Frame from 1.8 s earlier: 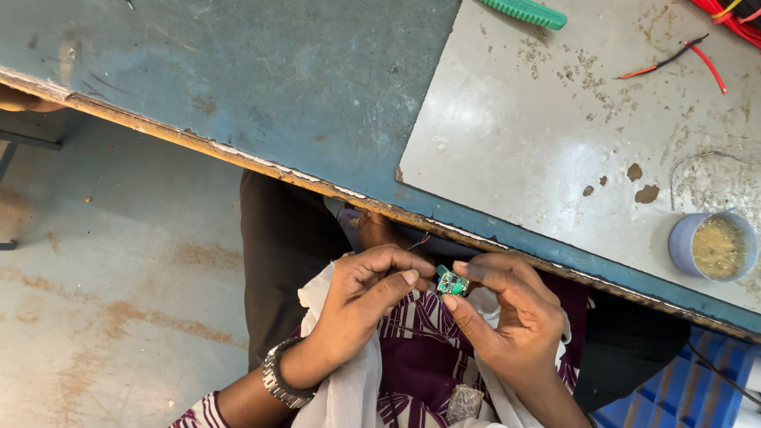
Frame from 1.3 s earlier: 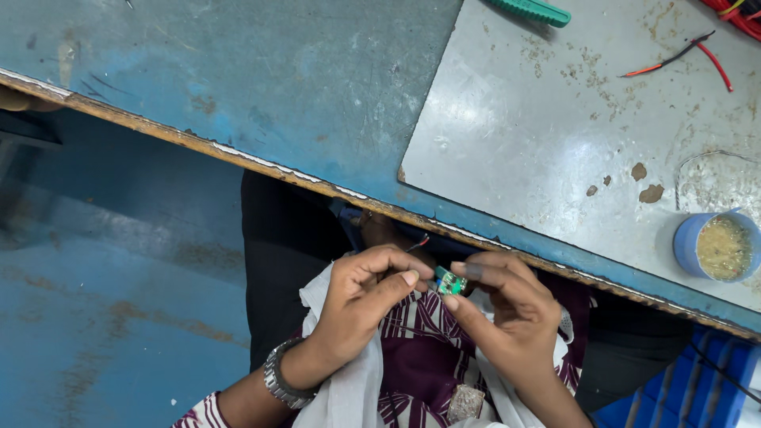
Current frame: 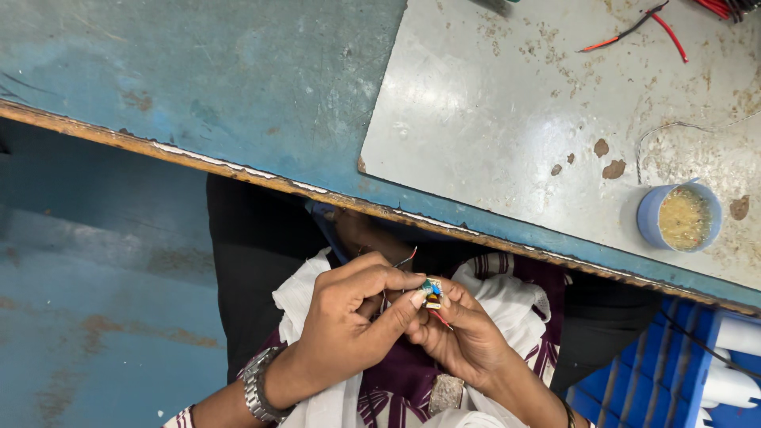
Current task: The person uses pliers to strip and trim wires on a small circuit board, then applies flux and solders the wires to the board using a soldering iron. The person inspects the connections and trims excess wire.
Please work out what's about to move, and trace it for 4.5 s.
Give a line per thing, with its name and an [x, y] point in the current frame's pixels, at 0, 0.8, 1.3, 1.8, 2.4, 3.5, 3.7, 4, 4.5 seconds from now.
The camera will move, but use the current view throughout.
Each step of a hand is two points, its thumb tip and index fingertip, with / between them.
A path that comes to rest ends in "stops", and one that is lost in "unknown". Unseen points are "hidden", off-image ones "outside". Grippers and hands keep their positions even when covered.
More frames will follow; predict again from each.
small green circuit board with wires: [432, 294] [430, 295] [430, 296] [430, 298] [451, 320] [432, 325] [432, 327] [431, 332] [423, 334]
left hand: [414, 298]/[418, 280] [415, 299]/[417, 282] [415, 298]/[418, 282] [414, 298]/[419, 280] [459, 343]/[456, 301] [428, 340]/[439, 319] [429, 341]/[440, 320] [425, 347]/[436, 327] [421, 351]/[436, 325]
right hand: [443, 298]/[414, 290] [442, 299]/[409, 291] [443, 302]/[411, 291] [445, 303]/[412, 293] [457, 330]/[449, 310] [451, 326]/[449, 329] [449, 327]/[449, 330] [446, 329]/[445, 332] [440, 336]/[440, 339]

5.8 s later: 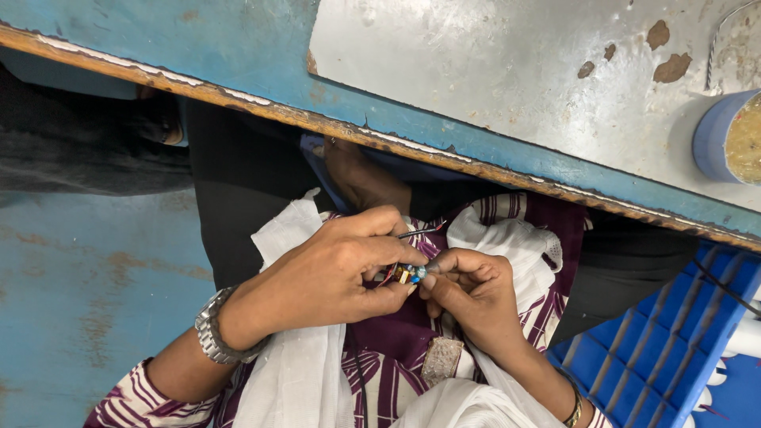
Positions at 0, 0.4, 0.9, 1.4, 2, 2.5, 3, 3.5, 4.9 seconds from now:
small green circuit board with wires: [409, 273] [408, 273] [407, 273] [407, 274] [407, 271] [406, 272] [406, 272] [406, 272] [271, 152]
left hand: [405, 292]/[421, 262] [404, 290]/[421, 260] [406, 292]/[420, 257] [406, 296]/[418, 257] [407, 295]/[416, 253] [406, 293]/[417, 255] [405, 293]/[416, 255] [407, 293]/[416, 256] [281, 182]/[277, 128]
right hand: [429, 278]/[426, 283] [428, 277]/[426, 282] [428, 276]/[427, 281] [430, 274]/[428, 279] [429, 272]/[428, 277] [430, 272]/[427, 278] [431, 272]/[428, 277] [430, 271]/[426, 276] [481, 239]/[491, 246]

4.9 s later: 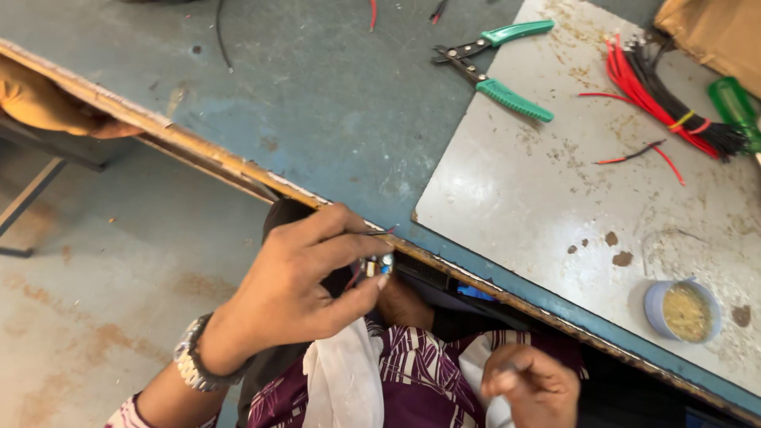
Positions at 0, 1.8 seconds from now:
small green circuit board with wires: [377, 265] [390, 247]
left hand: [376, 285]/[386, 251] [384, 261]/[392, 237]
right hand: [492, 371]/[500, 380] [627, 250]/[644, 239]

